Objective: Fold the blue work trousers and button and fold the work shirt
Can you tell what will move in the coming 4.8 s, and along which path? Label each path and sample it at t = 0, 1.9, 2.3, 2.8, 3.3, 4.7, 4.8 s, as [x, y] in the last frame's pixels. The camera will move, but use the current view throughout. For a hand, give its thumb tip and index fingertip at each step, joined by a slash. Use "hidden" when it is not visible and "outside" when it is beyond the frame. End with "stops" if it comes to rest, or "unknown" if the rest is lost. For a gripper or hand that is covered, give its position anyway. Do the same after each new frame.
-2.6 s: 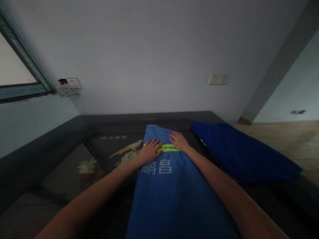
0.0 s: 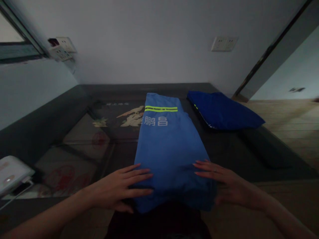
light blue work trousers: [170, 149] hidden hidden [176, 140] [174, 145] [174, 142] [174, 141]

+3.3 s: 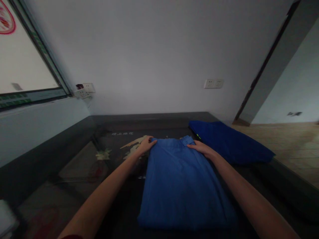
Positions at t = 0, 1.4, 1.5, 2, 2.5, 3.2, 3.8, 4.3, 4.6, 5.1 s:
light blue work trousers: [180, 183] [181, 178] [181, 178] [178, 175] [178, 175] [178, 179] [177, 179] [178, 174] [178, 174] [179, 178]
left hand: [155, 142]/[154, 139] [161, 145]/[164, 140] [165, 149]/[166, 144] [163, 152]/[162, 143] [158, 148]/[158, 141] [137, 204]/[139, 200] [150, 214]/[148, 206] [146, 200]/[144, 199] [147, 202]/[146, 196] [148, 213]/[146, 212]
right hand: [186, 146]/[185, 144] [188, 139]/[192, 140] [188, 137]/[191, 136] [184, 151]/[182, 145] [188, 151]/[185, 148] [231, 224]/[237, 217] [225, 211]/[230, 217] [238, 201]/[239, 203] [225, 207]/[225, 195] [235, 204]/[241, 212]

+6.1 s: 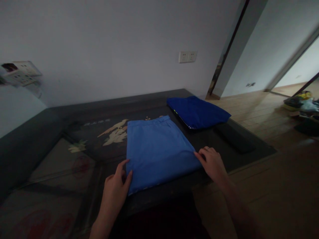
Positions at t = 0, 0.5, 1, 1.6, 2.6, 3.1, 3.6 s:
left hand: [130, 170]/[128, 161] [147, 161]/[147, 150] [148, 162]/[147, 151] [140, 133]/[139, 125] [140, 133]/[137, 125] [129, 128]/[128, 129] unknown
right hand: [196, 151]/[200, 159] [175, 148]/[175, 140] [173, 152]/[176, 140] [158, 128]/[161, 121] [161, 128]/[163, 123] [189, 139]/[191, 141] [187, 155]/[195, 157]

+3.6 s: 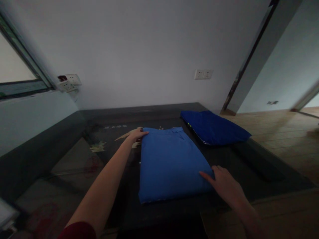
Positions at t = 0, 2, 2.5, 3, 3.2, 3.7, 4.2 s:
light blue work trousers: [170, 164] [171, 163] [172, 164] [181, 148] [190, 134] [222, 107] [221, 119]
right hand: [202, 171]/[210, 176] [203, 163]/[207, 165] [202, 166]/[199, 159] [209, 152]/[201, 138] [219, 137]/[209, 126] [253, 108]/[242, 99] [246, 125]/[237, 119]

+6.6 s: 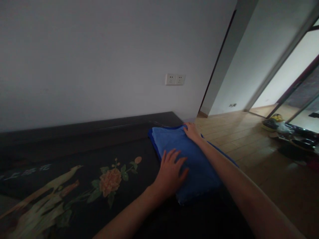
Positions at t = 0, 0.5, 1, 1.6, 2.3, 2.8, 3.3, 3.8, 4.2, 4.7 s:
left hand: [187, 169]/[188, 158] [200, 191]/[200, 173] [207, 202]/[204, 176] [204, 202]/[207, 182] outside outside outside outside outside outside
right hand: [184, 128]/[183, 125] [177, 132]/[177, 126] [153, 141]/[151, 134] [152, 143]/[149, 136] outside outside outside outside outside outside

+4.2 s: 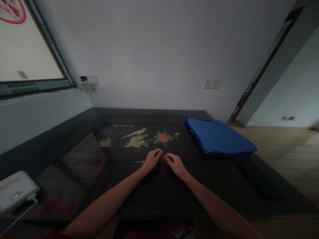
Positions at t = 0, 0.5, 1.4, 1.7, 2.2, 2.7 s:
right hand: [164, 156]/[164, 162] [163, 157]/[164, 163] [159, 154]/[161, 161] stops

